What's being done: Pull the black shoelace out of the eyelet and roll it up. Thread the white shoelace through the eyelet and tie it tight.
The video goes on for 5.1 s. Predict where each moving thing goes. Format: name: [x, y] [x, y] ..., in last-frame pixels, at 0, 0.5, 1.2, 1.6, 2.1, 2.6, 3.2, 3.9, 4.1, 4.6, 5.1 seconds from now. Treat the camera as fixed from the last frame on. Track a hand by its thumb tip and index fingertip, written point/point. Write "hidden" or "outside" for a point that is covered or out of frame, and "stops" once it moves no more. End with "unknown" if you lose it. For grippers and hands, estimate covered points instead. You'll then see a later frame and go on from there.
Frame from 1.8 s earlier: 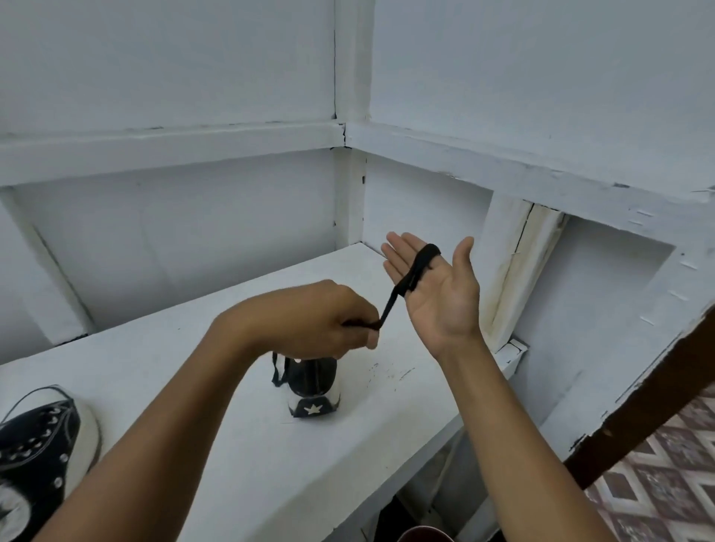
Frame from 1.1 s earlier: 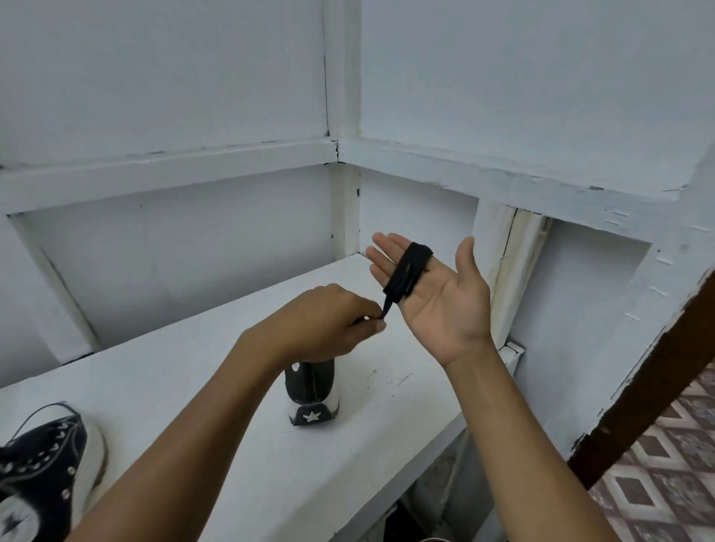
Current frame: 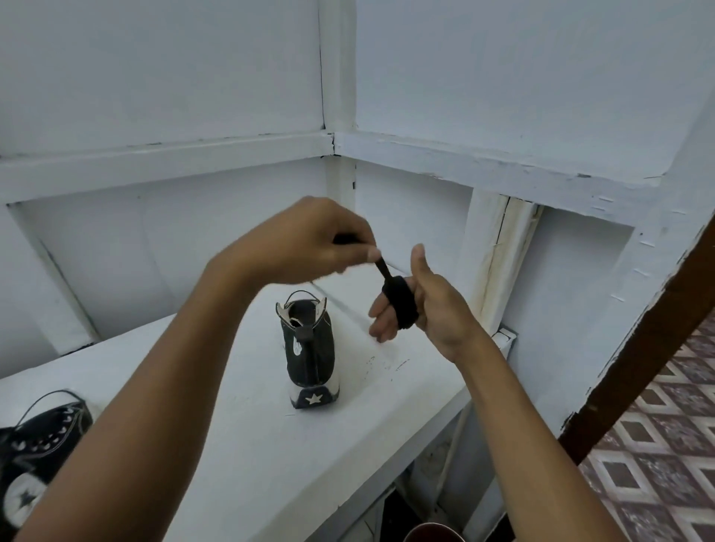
black shoelace: [399, 300] [424, 268] [448, 304] [488, 343] [510, 422] hidden hidden hidden hidden hidden hidden
black high-top sneaker: [39, 458] [39, 458] [39, 458] [39, 458] [39, 458] [39, 458] [39, 458] [39, 458] [39, 458] outside outside
black shoelace: [25, 436] [25, 436] [25, 436] [25, 436] [25, 436] [25, 436] [25, 436] [25, 436] [25, 436] [12, 431] [39, 405]
left hand: [377, 250]/[372, 262] [404, 323]/[383, 337] [438, 284]/[451, 293] [482, 339]/[495, 339] [495, 403]/[505, 405] [475, 418]/[480, 417] [332, 279]/[354, 277] outside outside outside outside/[14, 393]
right hand: [417, 244]/[370, 314] [469, 231]/[395, 240] [463, 267]/[469, 318] [500, 310]/[505, 343] [512, 427]/[505, 417] [521, 449]/[524, 443] [390, 312]/[383, 317] [130, 361]/[126, 373] [26, 419]/[59, 430] [11, 399]/[23, 419] [20, 406]/[43, 415]

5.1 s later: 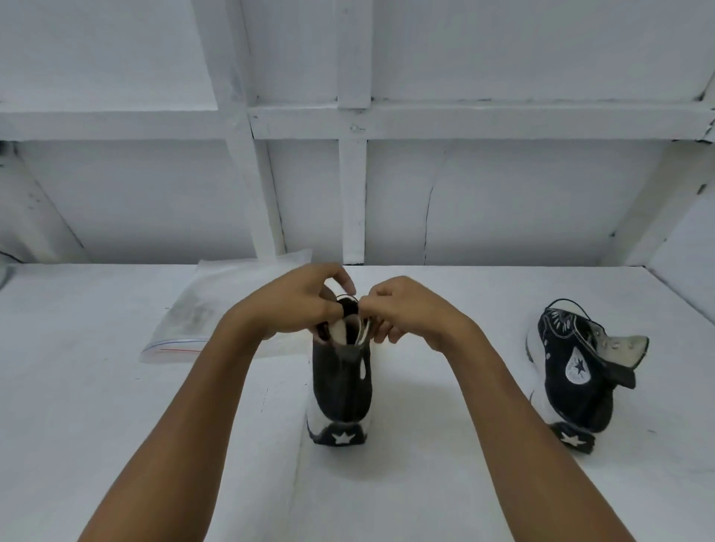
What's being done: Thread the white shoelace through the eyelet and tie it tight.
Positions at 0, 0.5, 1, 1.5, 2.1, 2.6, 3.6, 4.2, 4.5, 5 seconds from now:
black high-top sneaker: [341, 378] [396, 363] [398, 358] [396, 361] [396, 359] [394, 360] [393, 363] [389, 367] [398, 369] [400, 374]
black shoelace: [347, 305] [403, 303] [410, 288] [439, 273] [446, 305] [410, 296] [406, 310] [396, 305] [402, 314] [390, 312]
left hand: [337, 311]/[352, 295] [397, 303]/[403, 286] [414, 302]/[416, 293] [410, 296]/[410, 295] [410, 289]/[408, 290] [412, 259]/[411, 252] [391, 279]/[380, 288] [369, 300]/[358, 319] [365, 314]/[351, 334] [381, 302]/[376, 322]
right hand: [357, 308]/[366, 323] [423, 298]/[427, 312] [435, 271]/[440, 292] [493, 230]/[486, 241] [459, 254]/[461, 270] [404, 302]/[410, 307] [408, 288]/[434, 305] [421, 305]/[448, 311] [450, 315]/[477, 317] [391, 308]/[393, 307]

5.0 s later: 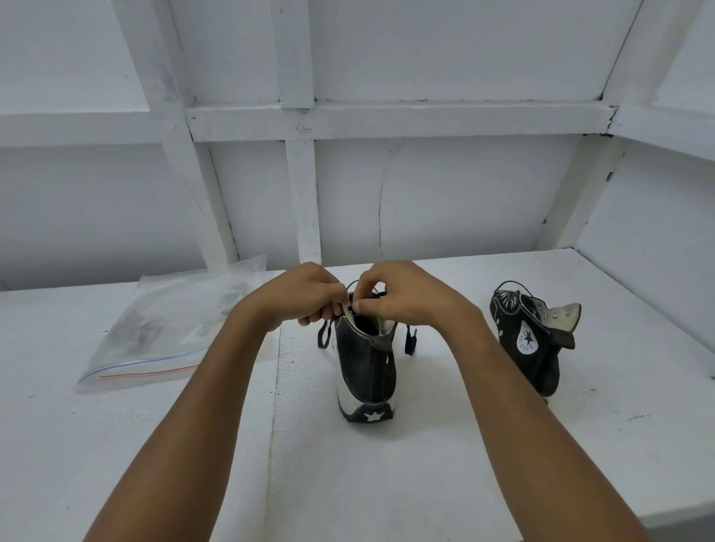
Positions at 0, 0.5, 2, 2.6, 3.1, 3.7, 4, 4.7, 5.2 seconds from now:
black shoelace: [352, 308] [381, 291] [397, 329] [364, 303] [375, 287] [317, 316] [351, 302] [358, 303] [408, 293]
left hand: [342, 297]/[338, 317] [335, 305]/[330, 323] [379, 303]/[382, 308] [335, 281]/[347, 277] [355, 262]/[361, 272] [327, 278]/[307, 287] [354, 286]/[339, 302] [341, 303]/[339, 311] [340, 305]/[337, 313]
right hand: [352, 302]/[354, 301] [393, 243]/[402, 254] [393, 304]/[407, 313] [396, 300]/[402, 308] [402, 302]/[407, 311] [373, 295]/[363, 296] [363, 303]/[364, 307] [358, 302]/[370, 308] [410, 238]/[417, 257]

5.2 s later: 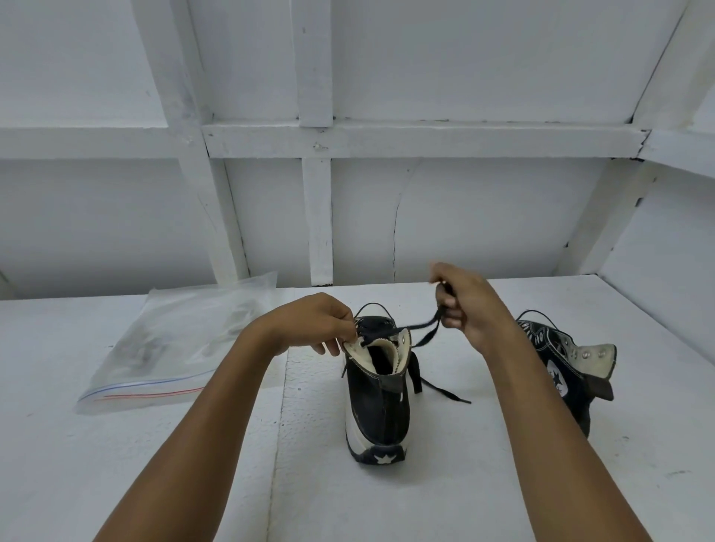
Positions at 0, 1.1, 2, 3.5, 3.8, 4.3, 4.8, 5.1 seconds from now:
black shoelace: [425, 324] [420, 373] [423, 375] [342, 368] [366, 335] [391, 327] [394, 308] [417, 350]
left hand: [352, 334]/[349, 343] [391, 337]/[389, 341] [400, 343]/[392, 344] [348, 319]/[340, 329] [359, 337]/[351, 347] [356, 338]/[350, 346] [356, 338]/[350, 344] [358, 333]/[352, 340]
right hand: [428, 265]/[436, 286] [407, 331]/[418, 345] [407, 341]/[417, 347] [385, 333]/[369, 334] [382, 336]/[377, 340] [383, 310]/[382, 306] [406, 294]/[397, 298] [391, 297]/[392, 294]

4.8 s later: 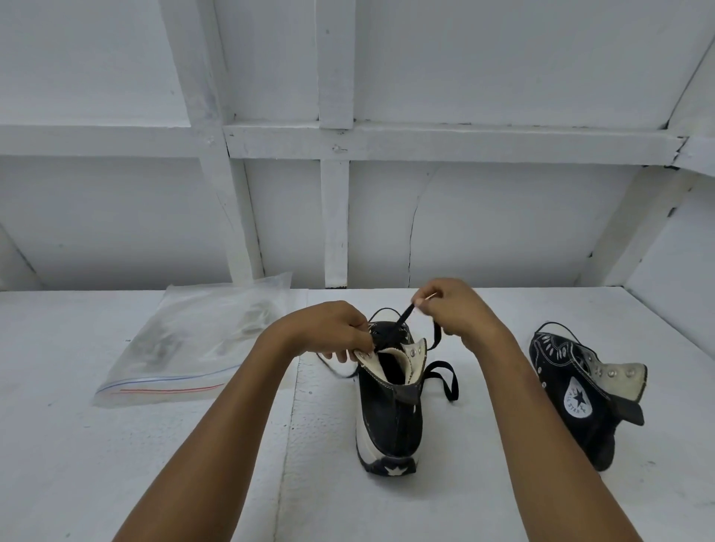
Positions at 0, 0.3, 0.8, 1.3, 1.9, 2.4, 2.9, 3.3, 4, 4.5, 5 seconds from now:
black shoelace: [409, 315] [432, 359] [418, 310] [429, 347] [446, 350] [459, 389] [453, 393] [453, 394] [452, 399] [323, 371] [376, 345]
left hand: [369, 345]/[363, 351] [371, 339]/[365, 346] [370, 340]/[363, 347] [371, 339]/[365, 346] [370, 340]/[363, 345] [403, 347]/[400, 349] [379, 325]/[377, 329] [389, 323]/[381, 327] [399, 344]/[400, 348] [299, 338]/[284, 340] [370, 337]/[364, 351]
right hand: [421, 301]/[413, 305] [406, 304]/[408, 301] [412, 287]/[412, 291] [393, 315]/[408, 326] [436, 329]/[445, 336] [423, 351]/[428, 360] [417, 349]/[424, 357] [418, 350]/[424, 357] [420, 349]/[428, 355] [419, 349]/[419, 346] [379, 346]/[377, 347]

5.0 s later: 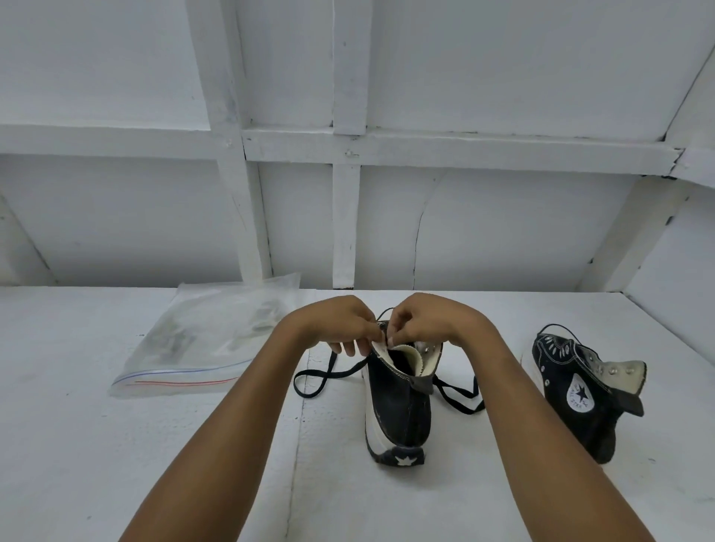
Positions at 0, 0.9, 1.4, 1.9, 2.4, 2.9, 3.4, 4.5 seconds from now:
black shoelace: [385, 341] [396, 340] [435, 306] [444, 362] [451, 340] [438, 308] [464, 393] [401, 307]
left hand: [381, 333]/[375, 346] [376, 337]/[375, 342] [380, 325]/[373, 333] [378, 314]/[371, 322] [378, 295]/[378, 304] [381, 296]/[382, 305] [411, 342]/[405, 343] [381, 266]/[383, 274]
right hand: [389, 341]/[388, 343] [390, 340]/[391, 338] [447, 266]/[450, 271] [393, 319]/[397, 326] [411, 289]/[425, 298] [441, 272]/[446, 278] [417, 340]/[430, 350] [426, 343]/[436, 343]

